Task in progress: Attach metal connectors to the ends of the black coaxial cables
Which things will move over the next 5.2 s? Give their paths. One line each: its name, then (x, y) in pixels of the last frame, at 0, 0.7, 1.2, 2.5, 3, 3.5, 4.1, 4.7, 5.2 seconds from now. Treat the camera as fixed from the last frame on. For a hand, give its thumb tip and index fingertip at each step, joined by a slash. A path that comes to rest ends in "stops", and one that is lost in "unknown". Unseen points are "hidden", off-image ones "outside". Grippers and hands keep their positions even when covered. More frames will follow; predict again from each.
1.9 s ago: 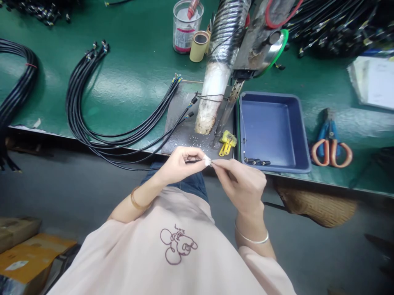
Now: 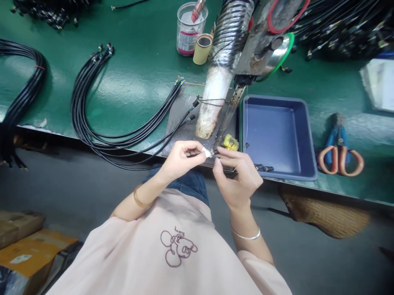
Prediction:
black cable with colored wire ends: hidden hidden hidden hidden (92, 133) (96, 110) (91, 153) (91, 157) (92, 151)
small black and metal connector: hidden hidden hidden hidden hidden hidden (254, 152) (221, 159) (218, 160)
thin silver solder wire: (247, 135) (246, 134) (244, 134) (244, 139) (242, 139) (290, 130) (263, 116) (243, 134) (241, 132)
left hand: (216, 157)/(205, 159) (212, 154)/(204, 159) (210, 153)/(205, 158) (207, 170)/(197, 173) (162, 104)/(160, 107) (112, 99)/(101, 89) (216, 176)/(219, 176) (213, 167)/(207, 163) (214, 168)/(211, 167)
right hand: (216, 159)/(216, 165) (217, 156)/(216, 162) (215, 156)/(215, 162) (231, 168)/(234, 172) (236, 170)/(238, 172) (299, 175)/(297, 174) (251, 148)/(260, 157) (223, 164)/(219, 165) (218, 164)/(215, 164)

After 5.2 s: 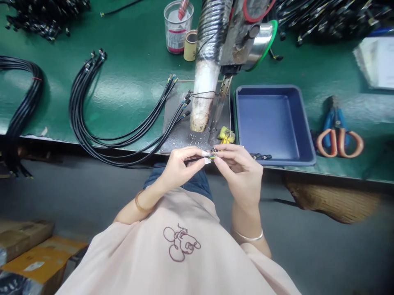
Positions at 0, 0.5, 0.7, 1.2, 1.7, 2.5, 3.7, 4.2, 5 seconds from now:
small black and metal connector: (215, 152) (213, 154) (217, 153) (223, 152) (219, 154) (215, 148) (214, 144) (215, 150) (210, 155)
left hand: (212, 160)/(209, 161) (210, 164)/(210, 164) (209, 163)/(211, 165) (208, 158)/(201, 171) (212, 158)/(203, 168) (209, 151)/(209, 157) (210, 145)/(208, 152) (215, 159)/(205, 157) (206, 152)/(201, 158)
right hand: (215, 157)/(212, 157) (216, 160)/(214, 163) (215, 159)/(214, 164) (227, 156)/(227, 160) (220, 156)/(224, 161) (214, 154)/(215, 158) (215, 150)/(215, 155) (218, 152)/(220, 156) (209, 162)/(208, 166)

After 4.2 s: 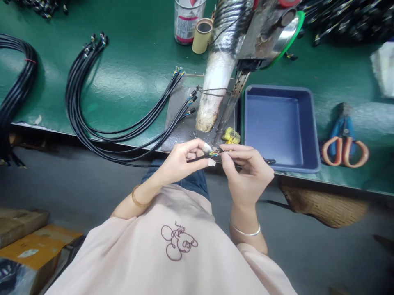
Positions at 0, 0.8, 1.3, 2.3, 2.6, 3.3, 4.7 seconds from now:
small black and metal connector: (219, 151) (213, 156) (217, 151) (217, 145) (213, 147) (218, 151) (217, 148)
left hand: (219, 161)/(208, 158) (210, 153)/(204, 158) (209, 153)/(205, 157) (216, 143)/(207, 147) (213, 145)/(203, 148) (211, 156)/(204, 154) (207, 153)/(207, 158)
right hand: (222, 154)/(224, 158) (211, 163)/(210, 168) (216, 155)/(217, 160) (217, 151)/(216, 155) (213, 153)/(211, 158) (218, 153)/(219, 158) (225, 154)/(227, 155)

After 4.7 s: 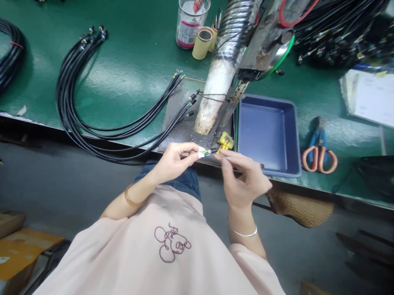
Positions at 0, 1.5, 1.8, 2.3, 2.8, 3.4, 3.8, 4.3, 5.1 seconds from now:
small black and metal connector: (214, 151) (213, 153) (217, 157) (209, 157) (212, 159) (210, 159) (213, 156) (212, 149) (210, 148)
left hand: (204, 155)/(203, 160) (204, 156)/(203, 161) (206, 163)/(206, 163) (207, 159)/(202, 163) (207, 164)/(203, 166) (202, 162)/(201, 165) (201, 162)/(203, 165) (203, 152)/(203, 155) (202, 152)/(202, 154)
right hand: (221, 157)/(223, 158) (224, 157)/(223, 157) (216, 156)/(213, 158) (211, 165)/(208, 155) (215, 163)/(208, 154) (212, 165)/(207, 160) (215, 159)/(218, 161) (213, 155)/(214, 160) (209, 157)/(210, 163)

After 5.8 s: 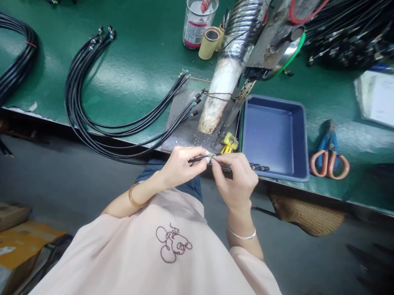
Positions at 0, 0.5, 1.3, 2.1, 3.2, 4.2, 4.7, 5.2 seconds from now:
small black and metal connector: (216, 156) (217, 151) (220, 147) (220, 154) (219, 149) (220, 146) (217, 148) (216, 151)
left hand: (205, 159)/(206, 165) (208, 155)/(207, 158) (209, 150)/(210, 154) (205, 158)/(206, 161) (203, 151)/(206, 151) (204, 149)/(208, 149) (203, 152)/(205, 154) (202, 153)/(205, 154)
right hand: (212, 159)/(211, 163) (220, 158)/(224, 158) (216, 154)/(217, 156) (218, 157)/(220, 162) (217, 156)/(218, 159) (217, 154)/(217, 158) (217, 156)/(218, 157) (225, 157)/(227, 156)

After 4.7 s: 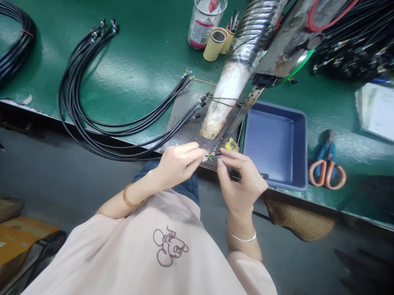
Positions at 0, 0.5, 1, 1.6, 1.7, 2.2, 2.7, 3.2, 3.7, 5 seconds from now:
black cable with colored wire ends: (81, 141) (79, 143) (80, 141) (82, 140) (82, 140) (81, 139) (74, 146) (79, 142) stops
small black and metal connector: (218, 153) (217, 156) (220, 151) (217, 154) (218, 152) (220, 151) (202, 153) (216, 154) (219, 153) (221, 153)
left hand: (203, 156)/(205, 158) (203, 158)/(205, 158) (205, 151)/(209, 151) (202, 154)/(205, 158) (202, 154)/(206, 156) (207, 155)/(208, 152) (190, 157)/(186, 165) (202, 158)/(208, 155) (203, 155)/(208, 153) (204, 155)/(209, 152)
right hand: (217, 161)/(218, 162) (226, 163)/(228, 162) (218, 157)/(220, 163) (217, 159)/(219, 163) (217, 159)/(219, 163) (217, 157)/(220, 166) (249, 164)/(256, 168) (216, 159)/(216, 163) (217, 159)/(218, 163) (218, 158)/(219, 162)

